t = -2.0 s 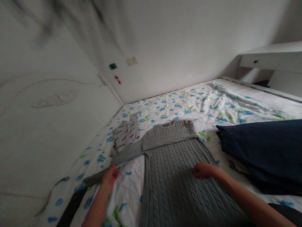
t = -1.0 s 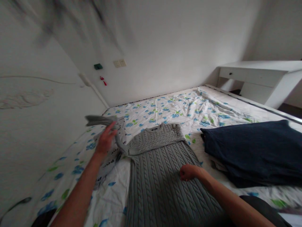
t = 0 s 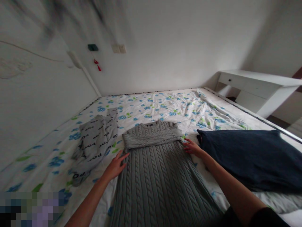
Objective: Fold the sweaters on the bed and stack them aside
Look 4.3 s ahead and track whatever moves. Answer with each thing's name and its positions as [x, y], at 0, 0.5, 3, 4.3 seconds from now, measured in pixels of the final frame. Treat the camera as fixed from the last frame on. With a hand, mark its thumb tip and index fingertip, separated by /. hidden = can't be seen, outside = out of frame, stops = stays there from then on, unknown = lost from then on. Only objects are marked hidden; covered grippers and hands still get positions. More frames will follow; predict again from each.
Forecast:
grey cable-knit sweater: [157, 172] [154, 171] [156, 212] [155, 196]
left hand: [127, 164]/[129, 155] [122, 160]/[122, 156] outside [124, 201]/[117, 202]
right hand: [181, 142]/[182, 139] [182, 136]/[179, 134] unknown

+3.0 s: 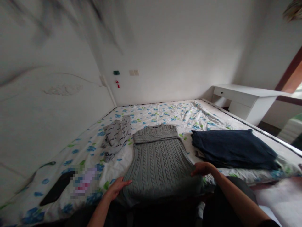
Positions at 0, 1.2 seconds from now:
left hand: [135, 182]/[133, 179] [139, 167]/[134, 169]

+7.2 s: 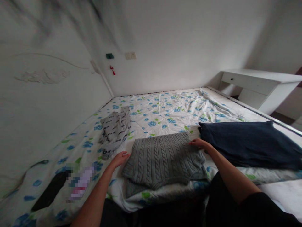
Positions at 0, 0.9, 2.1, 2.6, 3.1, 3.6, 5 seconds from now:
right hand: [188, 144]/[191, 145] [186, 140]/[188, 139] [182, 177]/[182, 171] [173, 150]/[172, 146] [180, 143]/[181, 138] [165, 142]/[164, 136] [201, 175]/[204, 174]

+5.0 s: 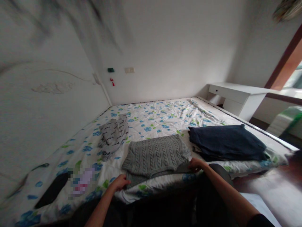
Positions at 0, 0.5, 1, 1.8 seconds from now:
left hand: [132, 183]/[126, 183] [128, 179]/[131, 176] [146, 177]/[151, 175] [138, 175]/[143, 172]
right hand: [189, 170]/[191, 168] [192, 163]/[190, 160] [177, 169]/[171, 166] [186, 158]/[181, 158]

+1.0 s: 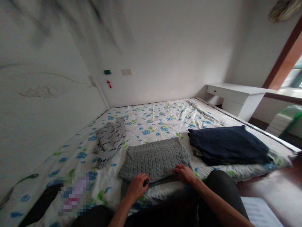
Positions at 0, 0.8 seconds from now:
left hand: [145, 186]/[150, 184] [136, 185]/[142, 180]
right hand: [179, 176]/[172, 173] [187, 163]/[182, 163]

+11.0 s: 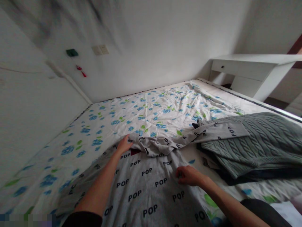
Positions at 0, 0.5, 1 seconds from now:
light grey POP-print sweater: [144, 180] [145, 175] [144, 173]
left hand: [131, 143]/[130, 134] [132, 133]/[133, 132] [147, 137]/[142, 144]

